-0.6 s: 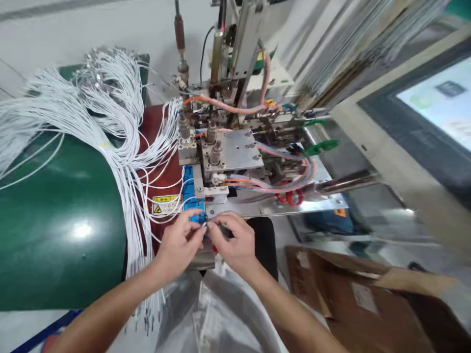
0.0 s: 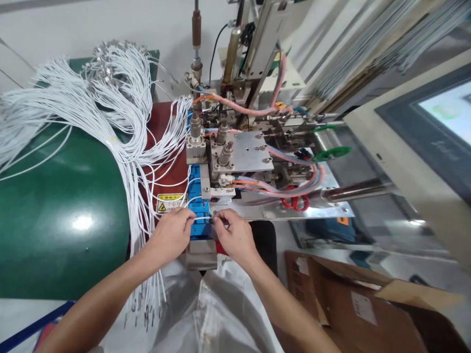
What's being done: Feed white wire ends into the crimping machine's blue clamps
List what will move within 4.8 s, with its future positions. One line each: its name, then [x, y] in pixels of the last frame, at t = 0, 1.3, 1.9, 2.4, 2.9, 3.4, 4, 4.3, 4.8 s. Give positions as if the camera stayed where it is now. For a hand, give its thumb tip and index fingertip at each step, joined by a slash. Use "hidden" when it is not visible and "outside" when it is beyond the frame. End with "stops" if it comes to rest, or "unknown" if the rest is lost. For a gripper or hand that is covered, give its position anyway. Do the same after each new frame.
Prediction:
white wire: [200, 218] [188, 201] stops
white wire: hidden [162, 285] [211, 231] [214, 227] [213, 225] [215, 237] [211, 225] [211, 225] [201, 218]
left hand: [190, 220]/[196, 221] [160, 269]/[153, 277] [212, 236]/[214, 224] [212, 229]/[217, 228] [209, 227]/[210, 229] [211, 241]/[214, 247] [208, 230]/[211, 227] [207, 229]/[211, 224] [191, 220]/[197, 222]
right hand: [217, 219]/[214, 223] [242, 207]/[235, 223] [226, 229]/[221, 230] [222, 227]/[219, 228] [220, 223]/[219, 229] [220, 237]/[220, 242] [219, 224]/[217, 227] [217, 226]/[216, 230] [217, 219]/[213, 223]

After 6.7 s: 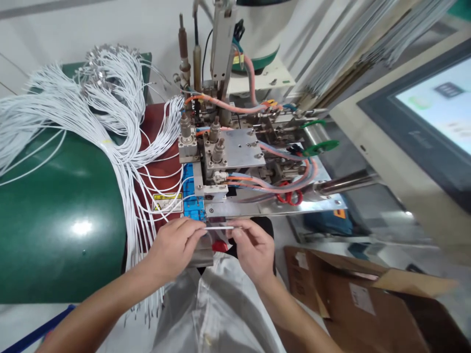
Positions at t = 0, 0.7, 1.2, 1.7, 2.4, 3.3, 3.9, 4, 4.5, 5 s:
white wire: [212, 228] [212, 226] [210, 226] [206, 225] [204, 222] [196, 216] [195, 216] [195, 216] [184, 199] [184, 199]
white wire: hidden hidden hidden hidden hidden hidden hidden hidden [153, 277] [204, 250]
left hand: [203, 232]/[207, 229] [209, 229]/[214, 231] [207, 229]/[211, 230] [204, 229]/[205, 233] [205, 229]/[208, 219] [187, 217]/[191, 219] [187, 218]/[191, 220] [185, 219]/[191, 220] [157, 263]/[156, 274] [190, 248]/[188, 249]
right hand: [237, 228]/[228, 226] [221, 225]/[220, 230] [216, 226]/[215, 229] [214, 223]/[213, 234] [215, 224]/[213, 228] [210, 215]/[209, 221] [210, 208]/[212, 221] [211, 207]/[212, 220] [235, 203]/[230, 217] [239, 219]/[226, 229]

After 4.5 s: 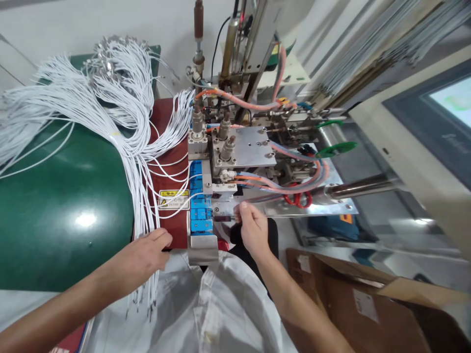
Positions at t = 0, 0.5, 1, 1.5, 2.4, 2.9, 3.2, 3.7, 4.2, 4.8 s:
white wire: [158, 273] [212, 250] [227, 226] [220, 226] [217, 224] [212, 222] [212, 221] [203, 213] [202, 214] [201, 208]
left hand: [162, 259]/[160, 270] [197, 246]/[194, 246] [218, 230]/[225, 222] [216, 226]/[219, 234] [214, 227]/[217, 232] [209, 225]/[212, 222] [210, 225]/[212, 220] [193, 216]/[198, 216] [193, 215]/[199, 217] [190, 222]/[197, 217]
right hand: [243, 203]/[237, 217] [248, 219]/[234, 228] [236, 223]/[229, 225] [228, 223]/[224, 226] [223, 224]/[223, 228] [219, 222]/[217, 231] [220, 220]/[219, 226] [219, 215]/[215, 218] [217, 209]/[216, 218] [233, 200]/[228, 213]

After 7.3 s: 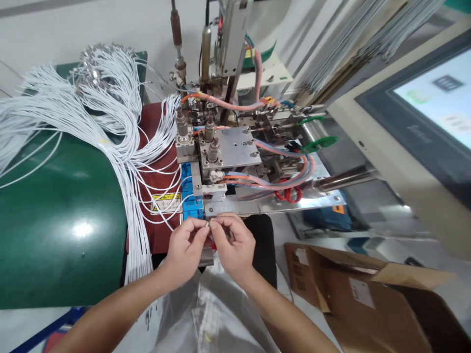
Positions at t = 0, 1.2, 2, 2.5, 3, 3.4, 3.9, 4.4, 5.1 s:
white wire: [207, 225] [203, 226] [197, 215] [196, 216] [195, 216] [182, 200] stops
white wire: hidden hidden hidden hidden hidden [154, 282] [204, 233] [213, 225] [209, 225]
left hand: [207, 227]/[209, 230] [200, 230]/[203, 231] [187, 217]/[192, 218] [186, 217]/[190, 219] [184, 220]/[190, 218] [162, 263]/[163, 266] [185, 234]/[187, 236] [206, 230]/[215, 221] [205, 227]/[210, 234]
right hand: [214, 223]/[212, 226] [210, 224]/[208, 226] [212, 216]/[209, 221] [211, 210]/[209, 220] [212, 205]/[215, 218] [232, 203]/[228, 217] [243, 220]/[225, 227] [229, 222]/[223, 218] [217, 223]/[214, 225]

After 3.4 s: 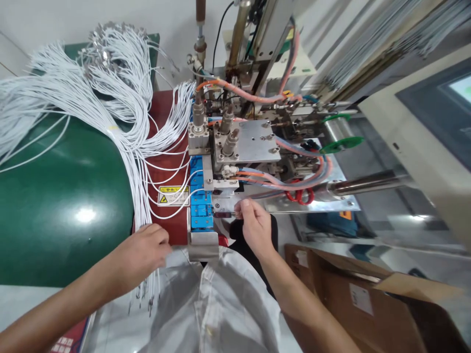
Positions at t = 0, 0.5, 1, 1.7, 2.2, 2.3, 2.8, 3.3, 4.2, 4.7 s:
white wire: [159, 273] [215, 228] [225, 221] [220, 221] [217, 219] [218, 219] [217, 228] [213, 217] [202, 210] [201, 210]
left hand: [167, 254]/[167, 258] [193, 228]/[194, 230] [215, 226]/[225, 217] [214, 222]/[218, 230] [213, 220]/[216, 226] [214, 221]/[217, 226] [210, 230]/[217, 236] [207, 222]/[211, 215] [193, 210]/[197, 212] [192, 211]/[197, 214]
right hand: [244, 200]/[237, 213] [256, 218]/[235, 224] [240, 219]/[234, 214] [227, 219]/[224, 221] [224, 218]/[223, 223] [225, 219]/[223, 223] [222, 226]/[222, 232] [220, 216]/[217, 219] [220, 212]/[216, 215] [215, 205]/[215, 215]

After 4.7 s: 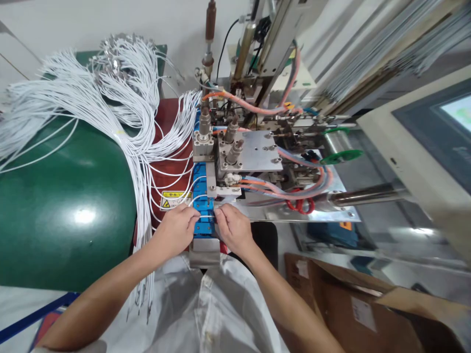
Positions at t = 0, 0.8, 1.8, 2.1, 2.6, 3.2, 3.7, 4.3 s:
white wire: [205, 216] [194, 199] stops
white wire: hidden [153, 283] [226, 227] [223, 230] [220, 228] [217, 225] stops
left hand: [195, 216]/[200, 219] [166, 269]/[163, 267] [221, 232]/[226, 230] [220, 232]/[224, 230] [219, 229]/[222, 230] [215, 227]/[216, 229] [216, 227]/[214, 228] [211, 228]/[214, 230]
right hand: [218, 211]/[218, 222] [247, 208]/[241, 222] [241, 225]/[233, 225] [232, 230]/[227, 231] [230, 228]/[227, 230] [224, 225]/[222, 226] [224, 224]/[222, 229] [225, 228]/[221, 232]

